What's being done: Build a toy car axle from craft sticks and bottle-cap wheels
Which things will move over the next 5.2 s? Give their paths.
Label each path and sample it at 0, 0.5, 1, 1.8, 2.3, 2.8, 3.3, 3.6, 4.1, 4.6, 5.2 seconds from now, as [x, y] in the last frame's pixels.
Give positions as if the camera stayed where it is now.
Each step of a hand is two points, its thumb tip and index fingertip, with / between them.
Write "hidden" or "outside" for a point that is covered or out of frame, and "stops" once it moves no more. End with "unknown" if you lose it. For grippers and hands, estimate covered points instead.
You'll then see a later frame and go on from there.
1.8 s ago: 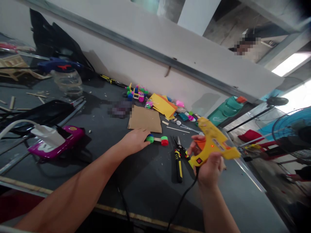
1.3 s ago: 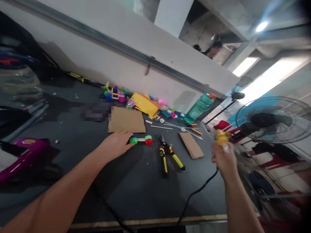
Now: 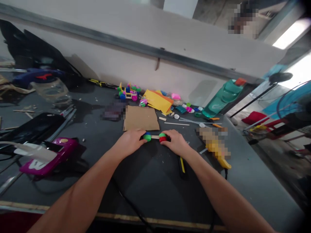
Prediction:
right hand: [162, 142]/[161, 136] [161, 142]/[161, 138] [162, 142]/[160, 138] [161, 142]/[161, 138] [161, 142]/[160, 138] [162, 142]/[160, 138] [162, 144]/[161, 130] [163, 145]/[162, 137] [159, 153]/[163, 140] [164, 147]/[166, 140] [165, 144]/[165, 138]

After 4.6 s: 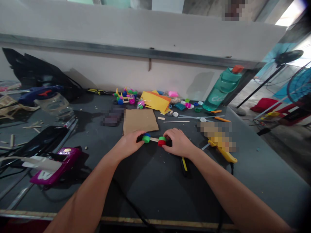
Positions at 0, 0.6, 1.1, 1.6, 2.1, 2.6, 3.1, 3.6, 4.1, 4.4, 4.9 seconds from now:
left hand: [144, 141]/[147, 133] [146, 143]/[147, 136] [146, 145]/[148, 136] [136, 137]/[144, 132] [137, 125]/[136, 131] [126, 132]/[127, 128] [128, 136]/[128, 131] stops
right hand: [164, 146]/[165, 139] [164, 144]/[164, 138] [164, 146]/[164, 138] [161, 141]/[164, 139] [171, 131]/[168, 131] [168, 127]/[165, 127] [150, 117]/[148, 118] [149, 115]/[148, 117] [149, 118]/[149, 118] [146, 114]/[148, 114] [156, 123]/[154, 120]

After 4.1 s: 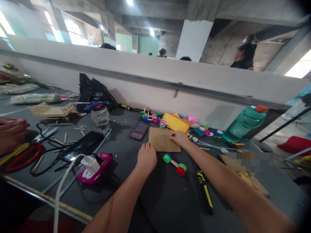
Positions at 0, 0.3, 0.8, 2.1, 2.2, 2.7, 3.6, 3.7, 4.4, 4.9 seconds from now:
yellow and black snips: [203, 183] [203, 183] [203, 183] [203, 183] [213, 177] [223, 184] [234, 201] [228, 198] [214, 183] [201, 165]
left hand: [153, 152]/[153, 147] [153, 152]/[153, 147] [154, 151]/[153, 147] [155, 151]/[152, 146] [155, 151]/[152, 146] [189, 159]/[188, 154] [190, 153]/[187, 165] [194, 158]/[189, 171] [190, 156]/[190, 163] [223, 201]/[205, 213]
right hand: [171, 138]/[171, 138] [169, 134]/[170, 133] [178, 144]/[176, 141] [202, 196]/[209, 176] [202, 193]/[209, 174] [223, 210]/[226, 180] outside/[246, 198] outside/[241, 197] [222, 213]/[226, 181] [204, 176]/[207, 162]

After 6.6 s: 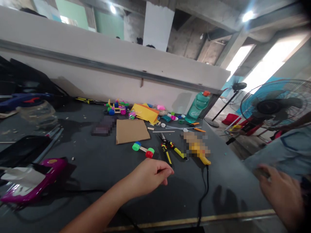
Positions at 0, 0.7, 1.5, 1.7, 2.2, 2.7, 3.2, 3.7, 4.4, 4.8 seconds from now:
yellow paper sheet: [145, 113] [145, 113] [145, 109] [147, 107] [157, 112] [144, 135] [146, 135] [155, 128] [165, 126] [165, 127]
left hand: [171, 170]/[173, 177] [158, 175]/[152, 177] [158, 177]/[151, 179] [157, 175]/[151, 177] [156, 156]/[157, 158] [151, 143]/[152, 145] [150, 143]/[151, 142] [145, 139]/[146, 145] [161, 178]/[164, 183] [163, 183]/[156, 185]
right hand: [256, 173]/[256, 170] [159, 120]/[160, 117] [155, 113]/[157, 112] [157, 111]/[159, 114] [168, 117]/[167, 120] [165, 146]/[164, 140] [168, 156]/[163, 152] [177, 144]/[178, 144] [179, 140]/[182, 141] [178, 140]/[180, 140]

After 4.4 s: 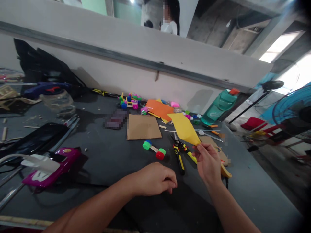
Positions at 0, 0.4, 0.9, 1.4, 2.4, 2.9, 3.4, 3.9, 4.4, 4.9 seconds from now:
yellow paper sheet: [185, 128] [185, 130] [180, 106] [173, 117] stops
short craft stick piece: [162, 127] [162, 127] [162, 127] [162, 127] [162, 127] [162, 127] [162, 127] [163, 127] [159, 142] [161, 145]
left hand: [173, 186]/[177, 192] [176, 192]/[166, 192] [169, 191]/[163, 189] [169, 186]/[163, 187] [170, 197]/[165, 198] [145, 145]/[142, 137] [147, 150]/[149, 142] [148, 151]/[152, 143] [157, 140]/[152, 149] [159, 141]/[156, 151]
right hand: [198, 145]/[201, 146] [195, 144]/[198, 145] [188, 119]/[189, 120] [182, 127]/[180, 121] [165, 151]/[161, 139] [164, 149]/[160, 136] [170, 129]/[166, 127] [164, 128]/[164, 128] [162, 145]/[156, 140] [164, 145]/[161, 143]

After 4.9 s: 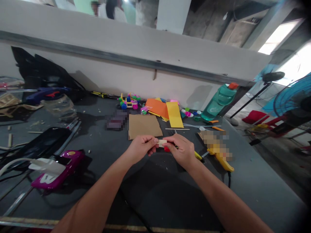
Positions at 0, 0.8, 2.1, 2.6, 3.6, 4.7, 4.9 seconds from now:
craft-stick chassis with bottle-cap wheels: [163, 148] [163, 148] [156, 146] [157, 146] stops
short craft stick piece: [162, 142] [158, 137] [156, 142] [157, 142] [166, 130] [138, 121] [152, 130]
left hand: [159, 139]/[157, 149] [151, 134]/[152, 135] [152, 147]/[153, 141] [152, 148]/[154, 141] [151, 148]/[152, 140] [142, 125]/[142, 123] [152, 132]/[153, 132]
right hand: [165, 142]/[161, 141] [161, 137]/[161, 135] [158, 143]/[158, 141] [159, 141]/[159, 140] [174, 126]/[174, 128] [199, 143]/[198, 138] [213, 155]/[219, 151]

